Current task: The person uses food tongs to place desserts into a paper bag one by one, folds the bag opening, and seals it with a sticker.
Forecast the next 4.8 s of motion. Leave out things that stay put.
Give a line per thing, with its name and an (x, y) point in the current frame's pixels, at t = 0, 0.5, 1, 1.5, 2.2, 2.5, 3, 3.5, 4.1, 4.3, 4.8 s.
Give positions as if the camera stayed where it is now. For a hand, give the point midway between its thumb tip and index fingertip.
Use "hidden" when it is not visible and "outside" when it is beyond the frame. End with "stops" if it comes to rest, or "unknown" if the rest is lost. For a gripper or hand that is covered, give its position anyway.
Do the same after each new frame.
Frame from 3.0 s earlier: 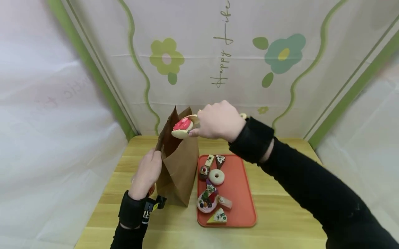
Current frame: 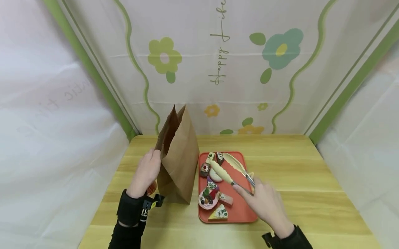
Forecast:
cream food tongs: (236, 176) (247, 206) (246, 206) (245, 210) (245, 207) (245, 205) (250, 196) (248, 189) (245, 168) (243, 161) (233, 143)
yellow cake slice: (219, 213) (219, 213) (220, 206) (221, 207) (223, 203) (223, 202) (229, 190) (228, 180) (224, 156) (221, 149) (210, 129)
pink rectangular cake: (226, 199) (226, 199) (226, 199) (226, 199) (226, 199) (226, 199) (226, 180) (229, 189) stops
right hand: (243, 185) (256, 216) (255, 213) (252, 217) (253, 213) (254, 212) (260, 206) (261, 199) (254, 176) (252, 170) (243, 154)

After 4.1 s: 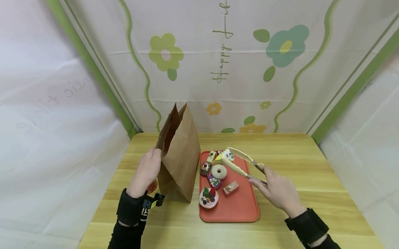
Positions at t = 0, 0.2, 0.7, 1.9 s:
cream food tongs: (247, 167) (245, 161) (235, 142) (195, 114)
yellow cake slice: (226, 156) (223, 148) (212, 128) (174, 114)
right hand: (256, 176) (254, 169) (245, 153) (207, 119)

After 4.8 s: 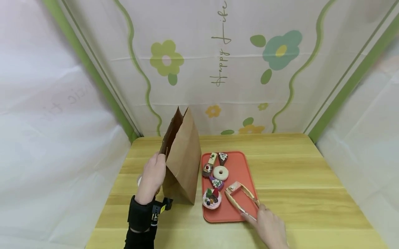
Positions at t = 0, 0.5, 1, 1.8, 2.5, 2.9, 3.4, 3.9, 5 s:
cream food tongs: (246, 202) (249, 197) (254, 192) (252, 175) (240, 152) (212, 131) (192, 129) (196, 126) (209, 134)
pink rectangular cake: (234, 187) (238, 181) (243, 175) (242, 157) (229, 134) (196, 114) (173, 118) (180, 121) hidden
right hand: (253, 215) (257, 211) (262, 208) (260, 188) (250, 167) (224, 145) (203, 140) (208, 138) (220, 142)

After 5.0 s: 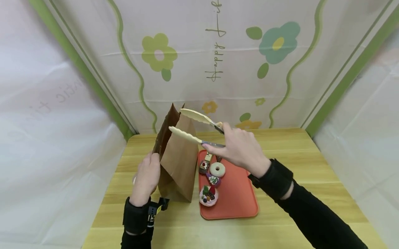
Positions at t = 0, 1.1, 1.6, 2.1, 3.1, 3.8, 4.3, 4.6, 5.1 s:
cream food tongs: (203, 132) (229, 194) (227, 198) (222, 197) (233, 188) (236, 177) (235, 162) (231, 147) (207, 125)
round pink fruit-topped cake: (209, 195) (209, 195) (207, 195) (208, 192) (216, 180) (220, 168) (218, 152) (213, 135) (188, 112)
right hand: (214, 140) (238, 203) (237, 206) (231, 207) (240, 194) (244, 185) (243, 171) (240, 161) (216, 133)

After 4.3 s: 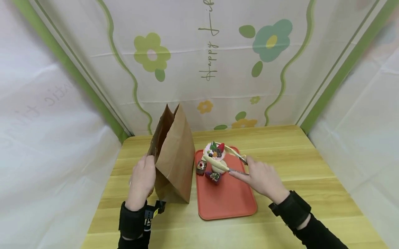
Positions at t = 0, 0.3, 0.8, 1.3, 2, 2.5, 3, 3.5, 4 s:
cream food tongs: (232, 162) (227, 146) (202, 125) (183, 129) (189, 126) (191, 121) (193, 122) (197, 121) (216, 135)
round pink fruit-topped cake: (214, 152) (209, 135) (182, 112) (161, 119) (178, 138) hidden hidden hidden hidden
right hand: (240, 170) (237, 160) (211, 133) (192, 139) (201, 136) (202, 131) (205, 130) (207, 128) (226, 144)

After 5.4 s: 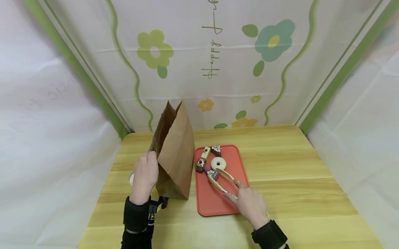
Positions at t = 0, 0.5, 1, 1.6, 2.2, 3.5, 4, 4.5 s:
cream food tongs: (226, 185) (225, 188) (226, 186) (233, 177) (233, 158) (203, 124) (194, 124) (188, 130)
purple cake slice: (212, 174) (212, 173) (213, 171) (219, 156) (216, 135) (178, 102) (167, 105) (165, 117)
right hand: (233, 196) (231, 199) (233, 197) (237, 189) (238, 170) (214, 136) (204, 135) (201, 141)

